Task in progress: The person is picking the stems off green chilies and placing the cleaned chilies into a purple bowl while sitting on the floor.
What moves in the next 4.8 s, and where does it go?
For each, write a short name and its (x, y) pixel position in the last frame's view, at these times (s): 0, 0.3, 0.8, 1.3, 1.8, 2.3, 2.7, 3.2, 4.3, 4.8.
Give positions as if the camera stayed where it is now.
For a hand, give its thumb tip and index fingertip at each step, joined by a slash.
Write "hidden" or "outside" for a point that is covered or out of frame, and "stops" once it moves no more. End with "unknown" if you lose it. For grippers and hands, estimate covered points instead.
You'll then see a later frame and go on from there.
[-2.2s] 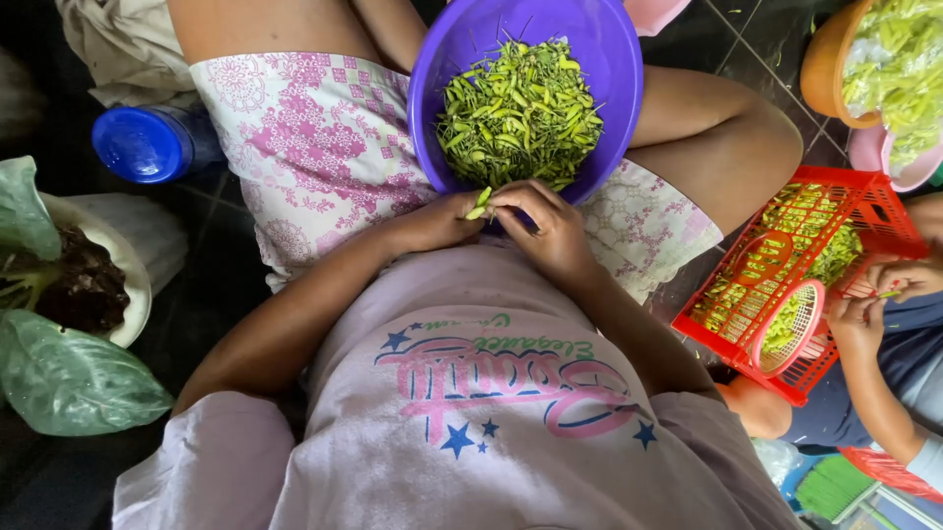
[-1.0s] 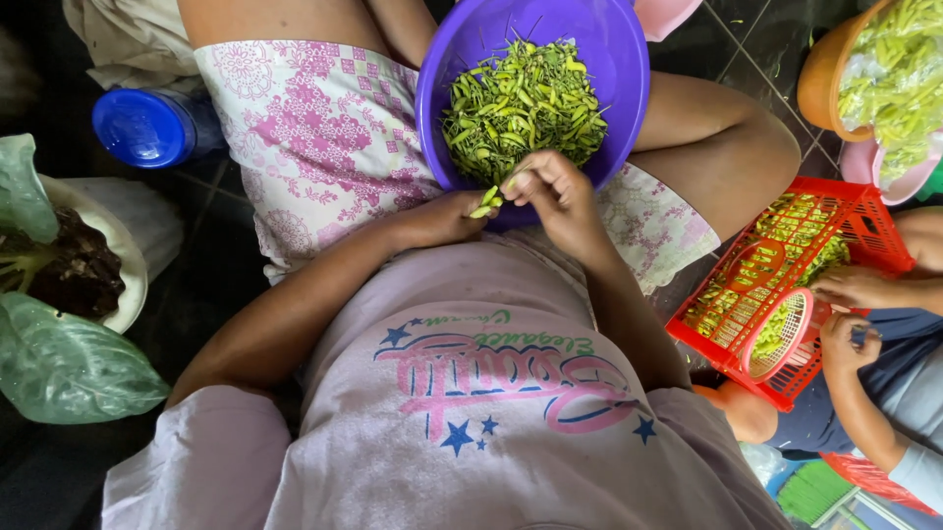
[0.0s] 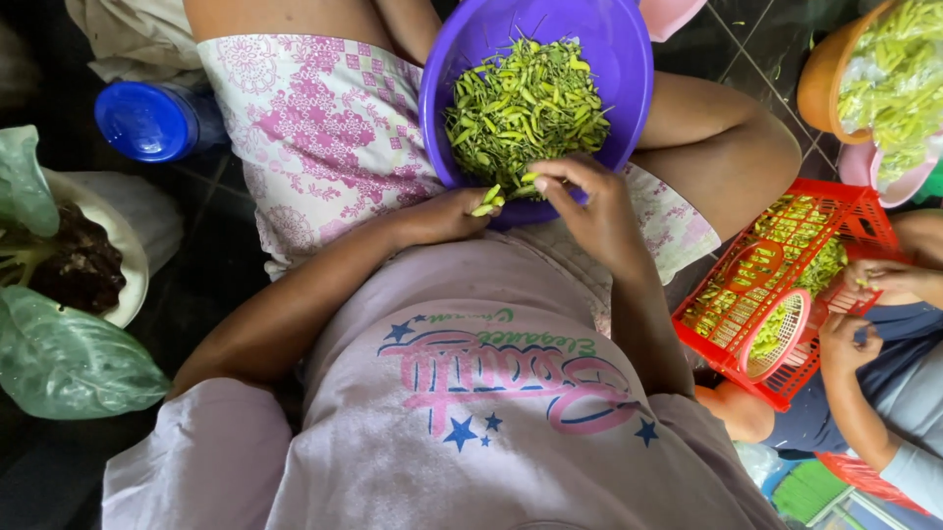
right hand: (537, 180)/(529, 169) (514, 203)/(509, 193) (508, 206)/(511, 201) (514, 190)/(519, 147) (494, 204)/(491, 194) (539, 109)/(533, 85) (492, 128)/(500, 110) (516, 152)/(504, 149) (499, 205)/(497, 198) (485, 206)/(480, 203)

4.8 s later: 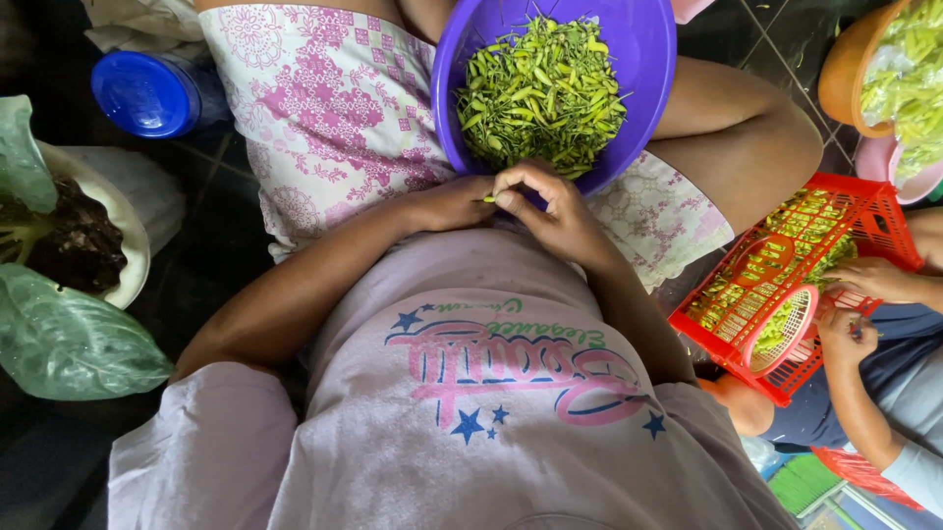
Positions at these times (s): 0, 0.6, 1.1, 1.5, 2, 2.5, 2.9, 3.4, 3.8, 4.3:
right hand: (497, 196)/(492, 193) (467, 106)/(474, 97) (501, 126)/(498, 116) (494, 117)/(494, 111) (517, 188)/(519, 181) (508, 197)/(510, 195) (505, 135)/(494, 133) (538, 134)/(538, 123) (551, 187)/(540, 181) (515, 192)/(516, 199)

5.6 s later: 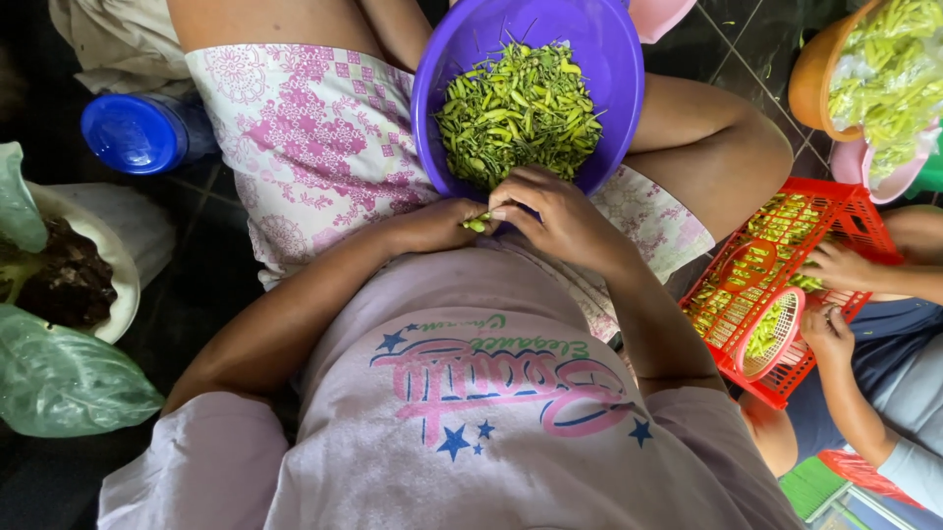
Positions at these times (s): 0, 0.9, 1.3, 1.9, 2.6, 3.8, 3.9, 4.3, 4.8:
small bunch of green chilies: (477, 222) (472, 221) (477, 221) (477, 218) (473, 218) (475, 219) (481, 219) (477, 221) (621, 91)
right hand: (497, 211)/(497, 212) (523, 142)/(524, 96) (502, 224)/(501, 209) (505, 223)/(501, 217) (540, 109)/(529, 95) (501, 213)/(497, 198) (493, 222)/(488, 198) (474, 235)/(471, 216) (613, 114)/(618, 85)

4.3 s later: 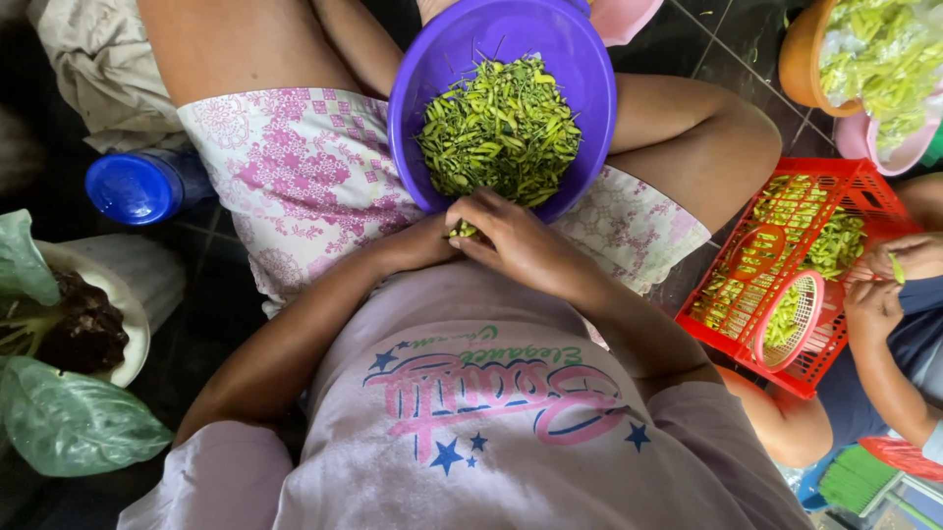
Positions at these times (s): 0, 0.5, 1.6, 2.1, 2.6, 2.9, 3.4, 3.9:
small bunch of green chilies: (463, 230) (580, 88) hidden hidden hidden hidden hidden hidden
right hand: (455, 243)/(451, 225) (576, 111)/(576, 82) (446, 106)/(437, 96) (449, 101)/(440, 79) (450, 93)/(445, 82) (433, 128)/(415, 117) (476, 148)/(474, 129) (481, 216)/(482, 210)

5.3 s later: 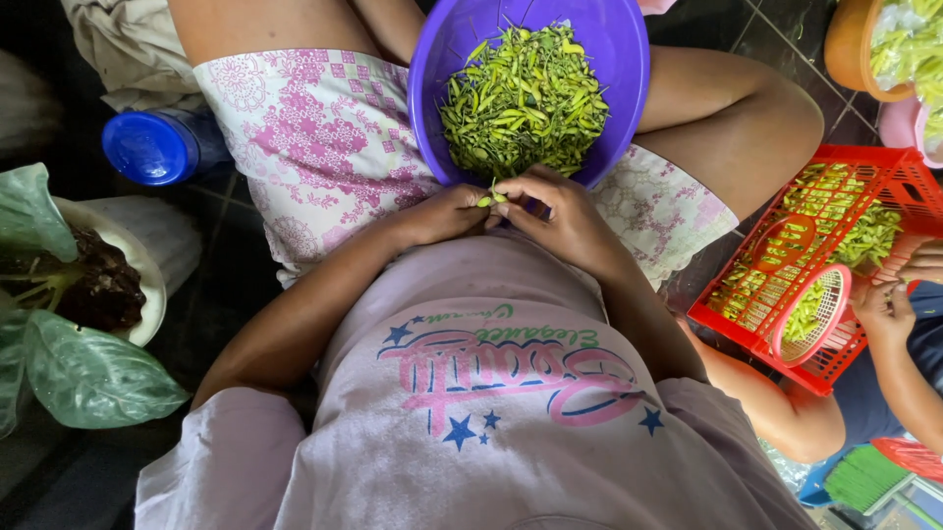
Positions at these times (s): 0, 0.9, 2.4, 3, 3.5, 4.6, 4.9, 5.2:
right hand: (503, 208)/(495, 187) (504, 208)/(505, 199) (504, 201)/(501, 192) (490, 218)/(495, 214) (500, 120)/(494, 107) (503, 205)/(502, 199) (501, 211)/(493, 206) (496, 212)/(490, 205)

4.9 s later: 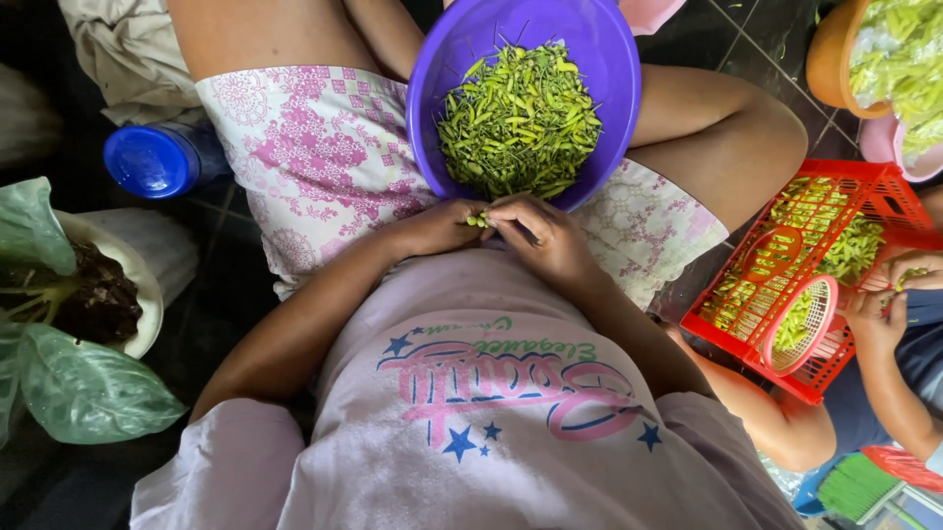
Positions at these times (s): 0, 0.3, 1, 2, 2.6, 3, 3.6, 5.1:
right hand: (495, 222)/(487, 216) (490, 222)/(484, 216) (532, 170)/(536, 138) (577, 151)/(580, 139) (528, 114)/(539, 107) (522, 138)/(509, 129) (518, 170)/(503, 168) (483, 214)/(487, 203)

